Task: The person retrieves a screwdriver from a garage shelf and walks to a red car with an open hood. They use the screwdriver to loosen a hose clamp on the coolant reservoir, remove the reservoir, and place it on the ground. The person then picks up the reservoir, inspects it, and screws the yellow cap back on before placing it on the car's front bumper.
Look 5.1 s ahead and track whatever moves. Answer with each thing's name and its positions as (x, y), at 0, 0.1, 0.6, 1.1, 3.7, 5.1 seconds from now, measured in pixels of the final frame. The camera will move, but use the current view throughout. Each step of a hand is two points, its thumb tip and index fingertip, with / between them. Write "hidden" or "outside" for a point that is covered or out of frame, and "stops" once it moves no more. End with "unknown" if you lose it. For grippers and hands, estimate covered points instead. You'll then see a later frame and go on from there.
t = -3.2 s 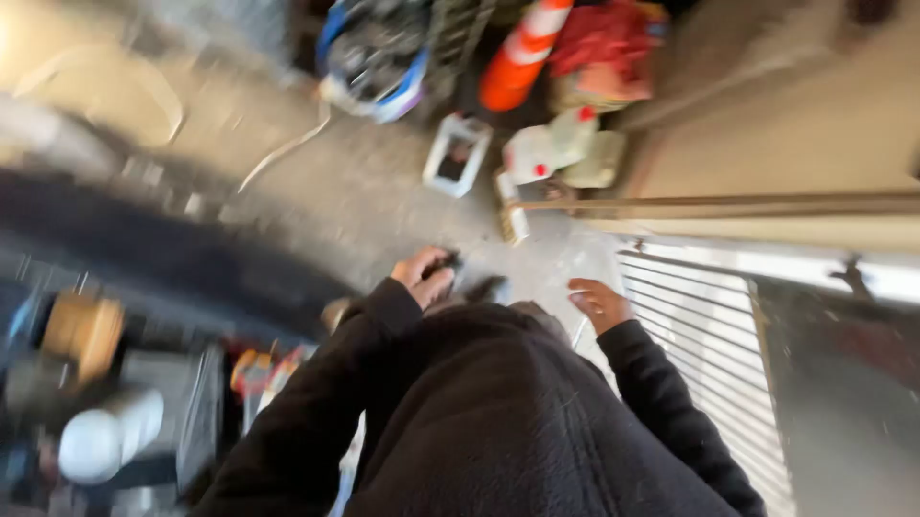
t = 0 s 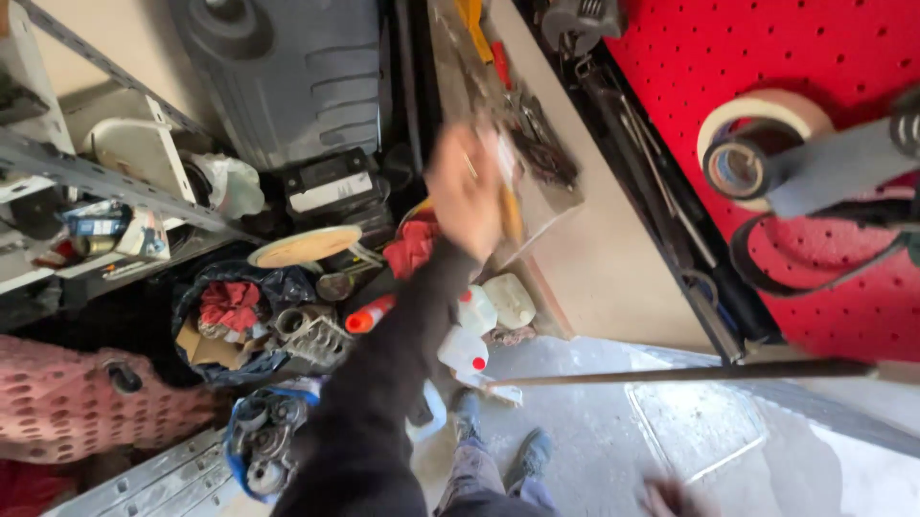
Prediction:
black-handled socket screwdriver: hidden (642, 430) (600, 411) (607, 414) (665, 469) outside
metal ratchet wrench: (500, 161) (545, 279) (557, 378) (571, 385) hidden hidden
left hand: (492, 140)/(486, 140) (536, 256)/(529, 256) (548, 373)/(540, 360) (559, 376)/(551, 358) (463, 237)/(462, 242) outside/(588, 516)

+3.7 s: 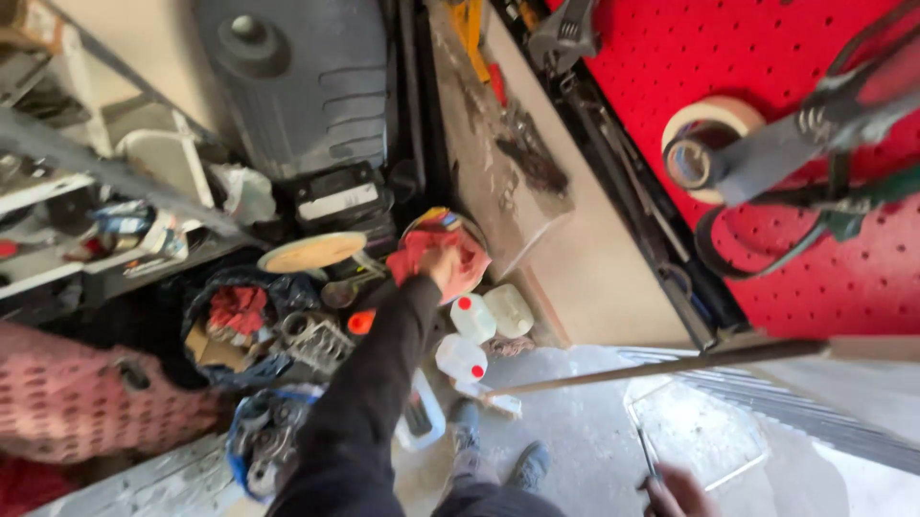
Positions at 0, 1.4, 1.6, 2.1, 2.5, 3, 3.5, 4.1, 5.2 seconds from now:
black-handled socket screwdriver: (651, 465) (575, 514) outside outside outside outside outside outside outside
left hand: (458, 239)/(457, 245) (541, 474)/(556, 473) (600, 495)/(614, 495) outside outside outside outside outside outside
right hand: (649, 478)/(647, 465) outside/(582, 504) outside outside outside outside outside outside outside

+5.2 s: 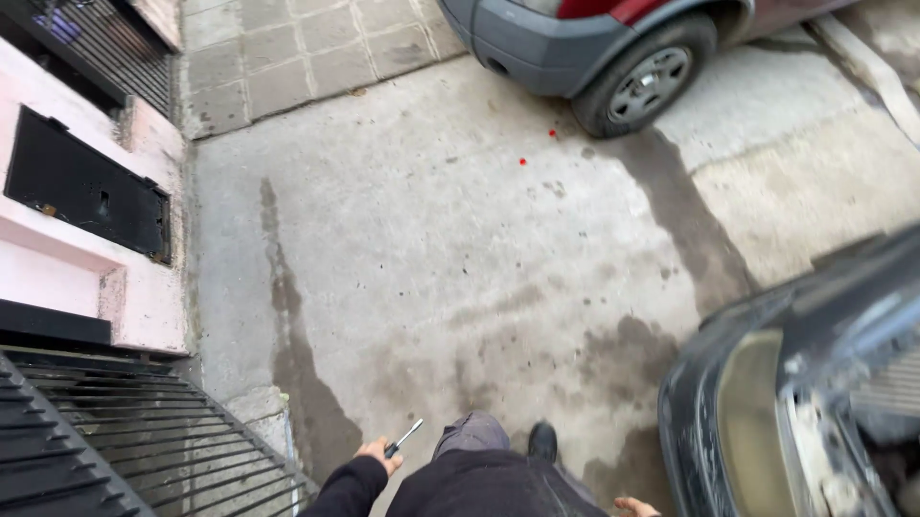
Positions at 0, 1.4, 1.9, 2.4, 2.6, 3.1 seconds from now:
black-handled socket screwdriver: (397, 445) (334, 127) outside outside outside outside
left hand: (404, 457)/(390, 449) (333, 129)/(327, 129) outside outside outside outside
right hand: (612, 500)/(616, 494) (473, 186)/(468, 188) (456, 32)/(463, 50) outside outside outside

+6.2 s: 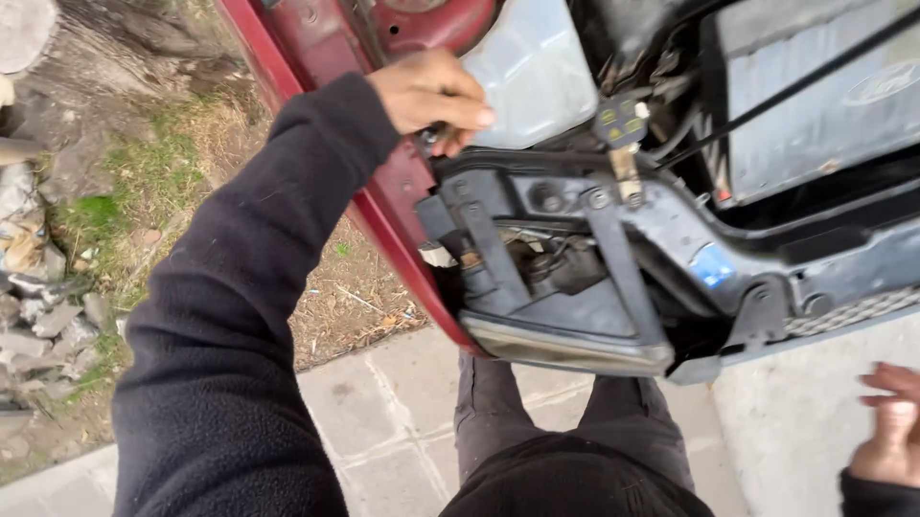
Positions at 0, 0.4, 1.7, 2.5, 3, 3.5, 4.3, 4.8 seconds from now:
black-handled socket screwdriver: (431, 135) (460, 127) (435, 90) (381, 111) (358, 120) (307, 112) (294, 102) (247, 109)
left hand: (484, 121)/(468, 137) (490, 173)/(441, 161) (484, 93)/(464, 123) (419, 59)/(391, 45) (335, 123)/(328, 113) (301, 129)/(281, 88) (277, 99)/(256, 82) (252, 84)/(222, 67)
right hand: (895, 401)/(878, 386) (649, 398)/(643, 371) (615, 258)/(593, 232) (767, 426)/(747, 403) (719, 432)/(710, 415) (716, 445)/(704, 430) (686, 440)/(672, 428) (686, 444)/(669, 434)

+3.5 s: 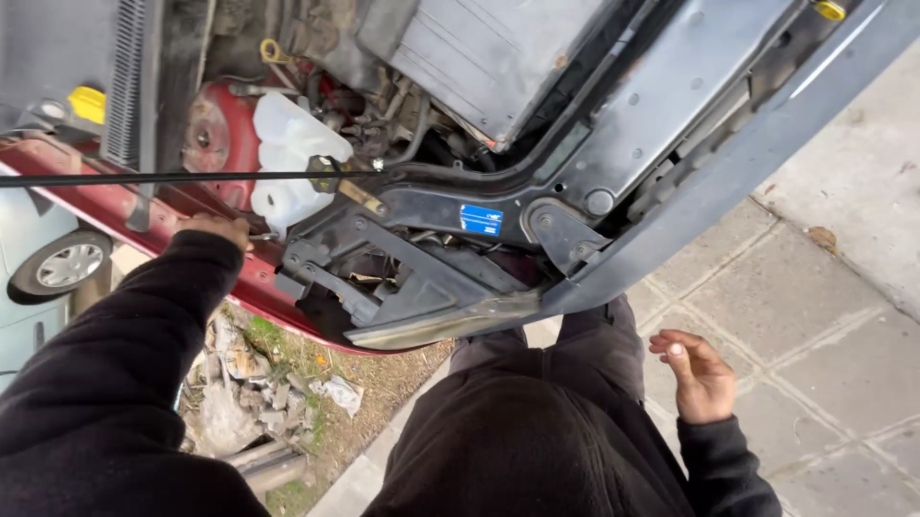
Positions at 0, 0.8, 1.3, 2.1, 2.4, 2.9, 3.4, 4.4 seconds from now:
black-handled socket screwdriver: (253, 237) (242, 236) (229, 253) (265, 243) (259, 243) (261, 244) (259, 248) (265, 238)
left hand: (253, 250)/(231, 233) (229, 243)/(214, 241) (220, 240)/(204, 239) (267, 247)/(247, 245) (245, 243)/(237, 240) (261, 258)/(241, 241) (262, 261)/(247, 251) (252, 240)/(241, 236)
right hand: (672, 347)/(665, 334) (657, 350)/(647, 341) (660, 353)/(648, 348) (643, 341)/(636, 333) (644, 339)/(636, 333) (643, 337)/(634, 332) (640, 340)/(632, 333) (629, 337)/(624, 331)

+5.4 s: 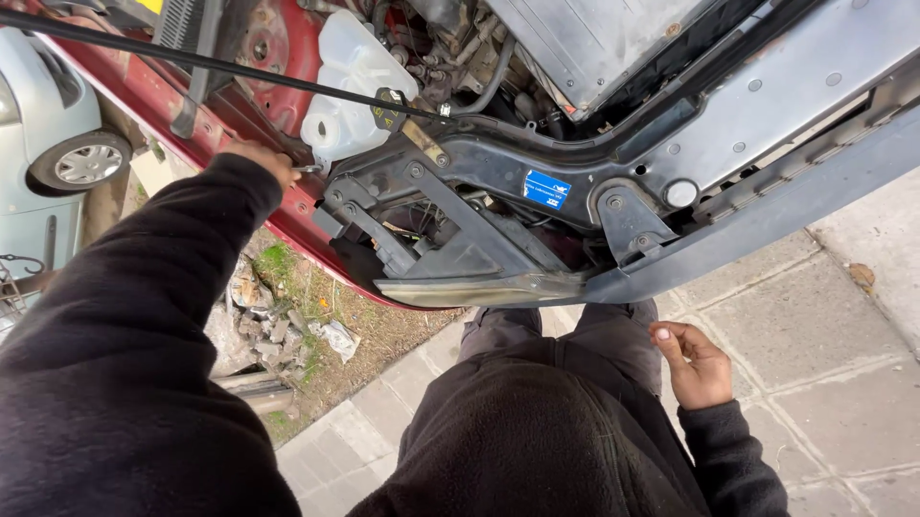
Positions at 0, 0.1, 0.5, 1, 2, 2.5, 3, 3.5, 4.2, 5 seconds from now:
black-handled socket screwdriver: (299, 169) (301, 166) (305, 167) (318, 156) (314, 158) hidden hidden hidden hidden hidden
left hand: (295, 176)/(276, 169) (294, 179)/(277, 170) (298, 165)/(283, 169) (292, 158)/(280, 158) (303, 172)/(300, 146) (321, 154)/(316, 128) (351, 121)/(351, 102) (365, 106)/(353, 80) (330, 139)/(318, 114) (319, 132)/(309, 113)
right hand: (660, 333)/(655, 326) (659, 335)/(652, 329) (659, 329)/(654, 323) (662, 329)/(657, 321) (532, 281)/(536, 264) (358, 159)/(330, 122) (363, 139)/(334, 106) (321, 149)/(318, 139) (351, 146)/(334, 105) (338, 147)/(329, 114)

